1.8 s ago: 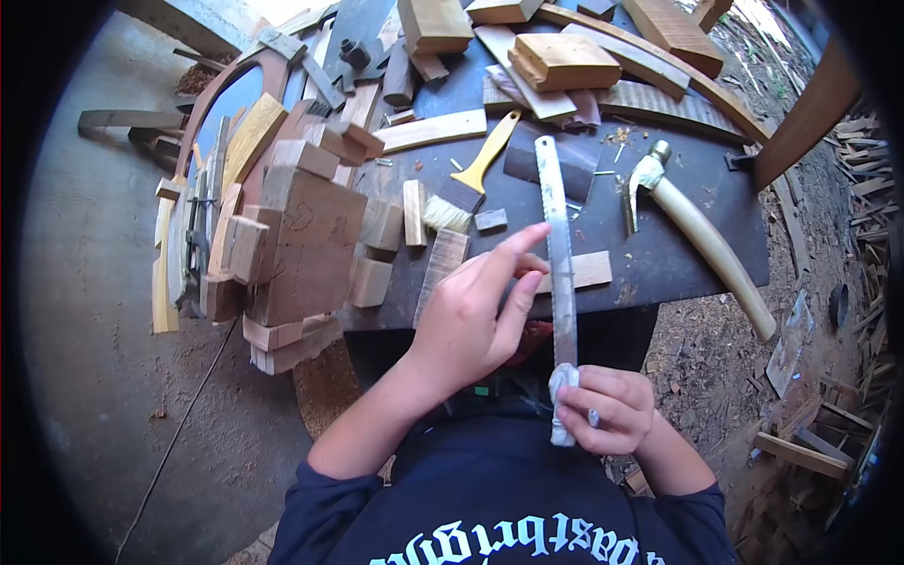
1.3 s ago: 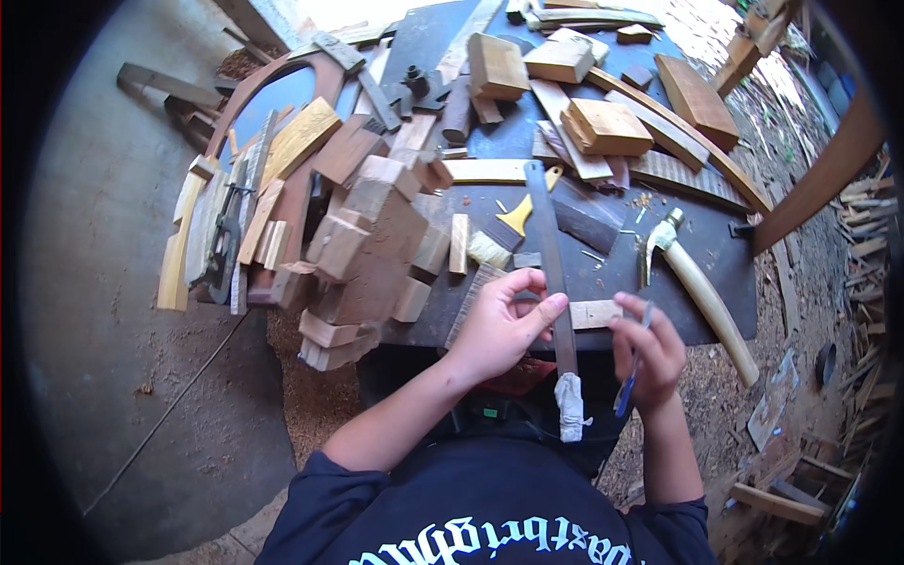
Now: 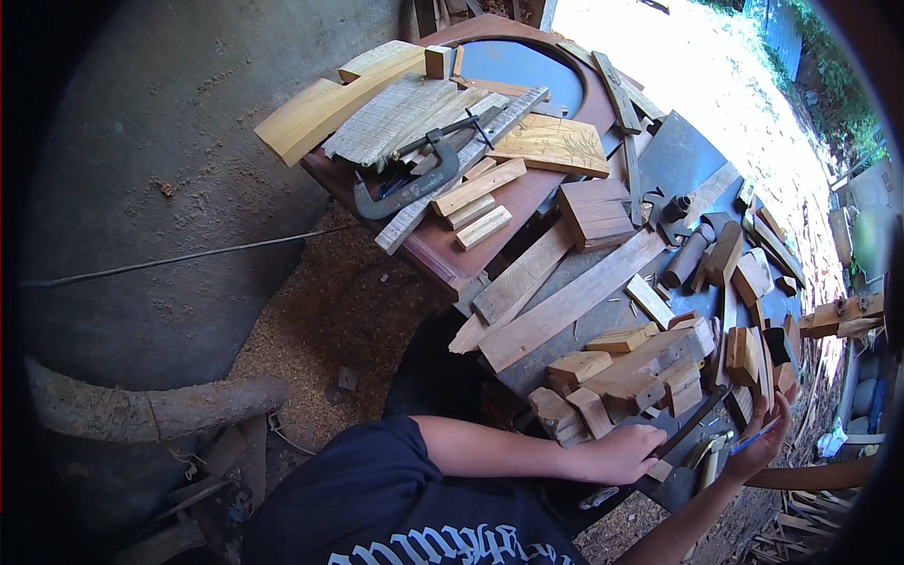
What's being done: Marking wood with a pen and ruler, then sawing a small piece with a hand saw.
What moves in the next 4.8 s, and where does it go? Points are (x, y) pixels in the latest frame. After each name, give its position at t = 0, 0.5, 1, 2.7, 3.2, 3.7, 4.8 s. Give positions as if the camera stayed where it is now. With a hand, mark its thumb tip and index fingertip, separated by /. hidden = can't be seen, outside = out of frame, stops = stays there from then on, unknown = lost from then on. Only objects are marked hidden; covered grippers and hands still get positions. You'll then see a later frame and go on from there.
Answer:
hacksaw blade with cloth-wrapped handle: (667, 445) (670, 422) (669, 416) (655, 412) (654, 417) (653, 408) (676, 440)
blue and clear ballpoint pen: (751, 439) (644, 478) (642, 472) (634, 467) (629, 462) (620, 446) (644, 490)
small flat pale wood strip with a hole: (657, 468) (648, 459) (640, 451) (641, 450) (643, 451) hidden (662, 448)
black plastic tray: (384, 178) (384, 178) (384, 178) (352, 129) (741, 416) (744, 437) (744, 437)
dark sandpaper sheet: (775, 345) (753, 318) (753, 318) (753, 318) (753, 318) hidden hidden
left hand: (655, 462)/(653, 448) (660, 437)/(659, 408) (416, 315)/(392, 328) (327, 122)/(338, 104) (740, 369)/(758, 363) (750, 454)/(765, 419) (629, 449)/(653, 423)
right hand: (768, 404)/(776, 396) (642, 453)/(658, 443) (648, 449)/(658, 441) (635, 448)/(649, 440) (631, 443)/(644, 438) (628, 435)/(642, 428) (640, 475)/(662, 466)

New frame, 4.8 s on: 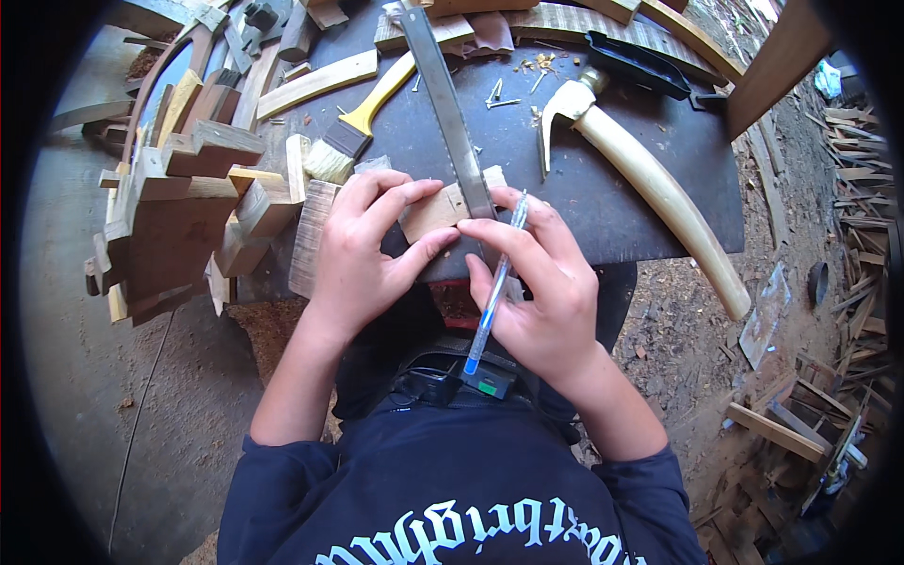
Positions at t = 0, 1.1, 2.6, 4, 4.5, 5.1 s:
hacksaw blade with cloth-wrapped handle: (468, 172) (455, 222) (452, 221) (457, 213) stops
blue and clear ballpoint pen: (497, 282) (498, 317) (515, 286) (556, 254) (542, 286) (557, 265)
small flat pale wood strip with a hole: (451, 205) (472, 216) (459, 239) (478, 239) stops
left hand: (444, 240)/(429, 184) (456, 236)/(449, 198) (449, 263)/(453, 207) (457, 274)/(451, 221) stops
right hand: (477, 264)/(476, 228) (482, 282)/(481, 271) (495, 259)/(491, 253) (486, 228)/(502, 227) (482, 254)/(503, 254) (500, 246)/(501, 221)

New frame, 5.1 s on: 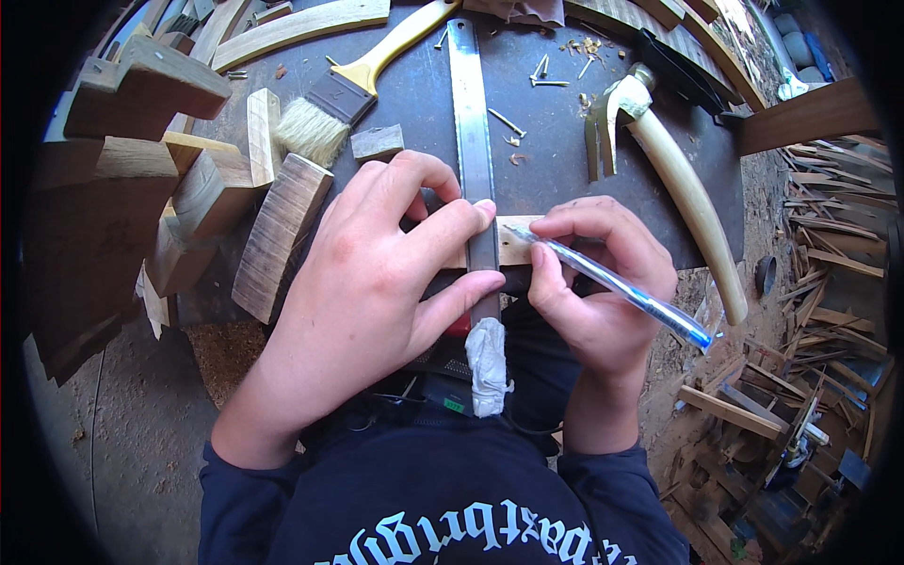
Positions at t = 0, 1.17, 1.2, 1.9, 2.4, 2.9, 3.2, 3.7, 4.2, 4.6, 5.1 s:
hacksaw blade with cloth-wrapped handle: (479, 208) (471, 220) (471, 219) (457, 215) (449, 215) (459, 217) (461, 216) (462, 216) (463, 217) (470, 211) (459, 206)
blue and clear ballpoint pen: (603, 278) (602, 312) (604, 308) (601, 257) (590, 238) (598, 273) (605, 270) (607, 258) (611, 292) (621, 284) (460, 51)
small flat pale wood strip with a hole: (506, 242) (502, 250) (501, 249) (486, 242) (480, 244) (488, 242) (489, 241) (492, 241) (495, 242) (498, 240) (491, 230)
left hand: (477, 285)/(476, 219) (465, 291)/(469, 224) (464, 290)/(468, 223) (462, 284)/(459, 213) stops
right hand: (531, 252)/(539, 223) (531, 283)/(533, 262) (531, 281)/(533, 260) (525, 252)/(523, 236) (518, 242)/(513, 226) (525, 246)/(526, 233) (520, 254)/(521, 238) (517, 265)/(525, 244) (525, 268)/(524, 256) (531, 278)/(535, 269) (546, 238)/(593, 145)

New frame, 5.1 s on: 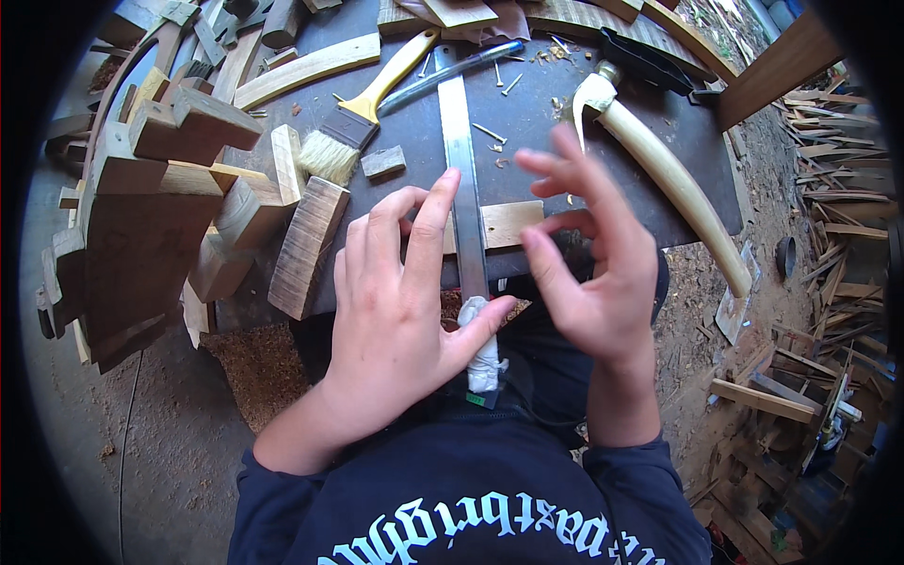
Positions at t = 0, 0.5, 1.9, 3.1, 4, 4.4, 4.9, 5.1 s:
hacksaw blade with cloth-wrapped handle: (466, 212) (413, 171) (639, 108) stops
blue and clear ballpoint pen: (449, 75) (464, 106) stops
small flat pale wood strip with a hole: (490, 226) (500, 216) (517, 252) (517, 252) (484, 309) (187, 361) (151, 340) (145, 338)
left hand: (470, 284)/(451, 172) (390, 248)/(393, 183) (482, 313)/(469, 260) (468, 275)/(467, 243) (161, 304)/(97, 304) (217, 360)/(113, 337) (231, 365)/(112, 330) (233, 368)/(112, 332)
right hand: (540, 228)/(567, 139) (551, 234)/(545, 201) (542, 273)/(541, 231) (543, 278)/(557, 212) (487, 301)/(477, 210) (247, 374)/(144, 336) (218, 334)/(122, 321) (216, 329)/(118, 321)

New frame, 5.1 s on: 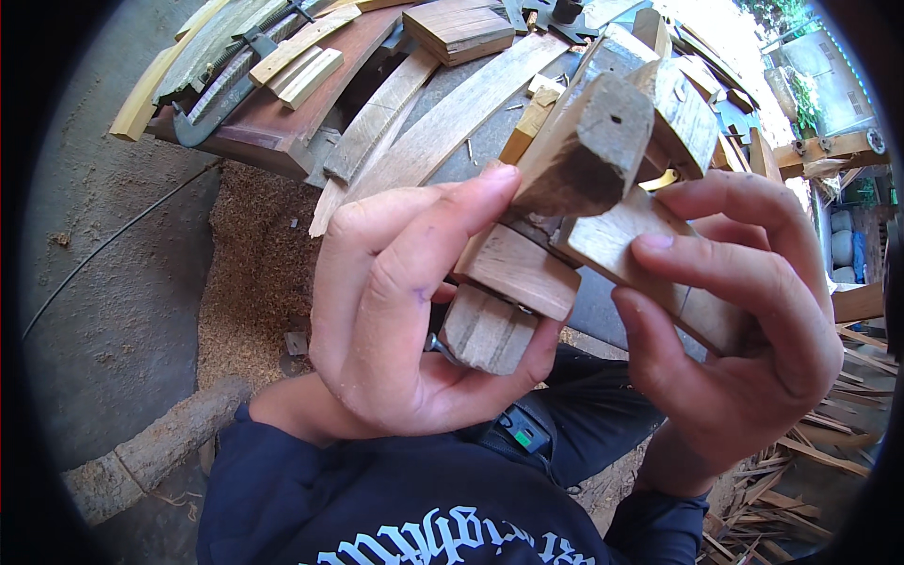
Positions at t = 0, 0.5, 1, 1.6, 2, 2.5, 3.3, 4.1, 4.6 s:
hacksaw blade with cloth-wrapped handle: (736, 297) (736, 297) (736, 297) (736, 297) (703, 345) (634, 351) (638, 350) (631, 360) (628, 354)
small flat pale wood strip with a hole: (661, 268) (649, 287) (673, 380) (648, 337) (626, 335) stops
left hand: (527, 316)/(476, 163) (530, 332)/(465, 177) (613, 478)/(624, 356) (643, 336)/(661, 327) (619, 350)/(649, 320) (617, 353)/(646, 316) stops
right hand: (633, 294)/(653, 229) (606, 340)/(661, 256) (622, 402)/(700, 349) (719, 343)/(736, 333) (674, 422)/(686, 410) (611, 429)/(634, 409) (623, 422)/(630, 406) (610, 455)/(638, 421) (609, 450)/(638, 413)

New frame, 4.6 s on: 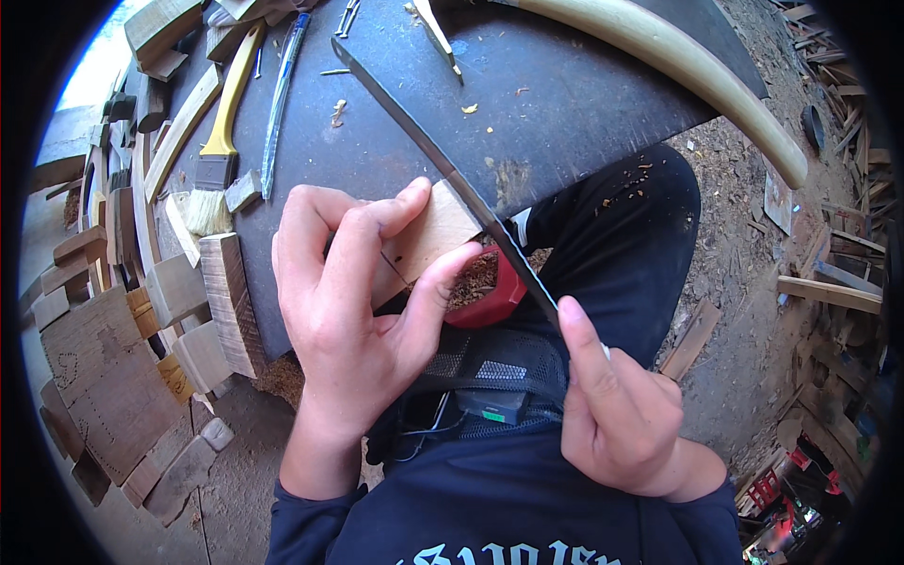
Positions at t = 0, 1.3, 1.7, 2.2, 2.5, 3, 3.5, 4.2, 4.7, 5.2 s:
hacksaw blade with cloth-wrapped handle: (487, 219) (496, 227) (545, 282) outside outside stops
small flat pale wood strip with a hole: (414, 246) (414, 238) (405, 234) (385, 251) (393, 281) (404, 298) (404, 302) (479, 278) stops
left hand: (458, 255)/(411, 188) (449, 237)/(409, 188) (447, 233)/(404, 186) (446, 263)/(382, 206) (460, 294)/(387, 230) (450, 328)/(407, 251) (438, 343)/(403, 254) (458, 320)/(469, 291) (454, 314)/(468, 286) (462, 311)/(471, 283)
right hand: (589, 365)/(570, 301) (578, 376)/(554, 312) (632, 414)/(626, 375) (628, 53)/outside (443, 256)/(432, 233) (461, 248)/(445, 265) (463, 264)/(427, 248) (516, 283)/(534, 270) (515, 290)/(514, 286) (519, 291)/(517, 287)

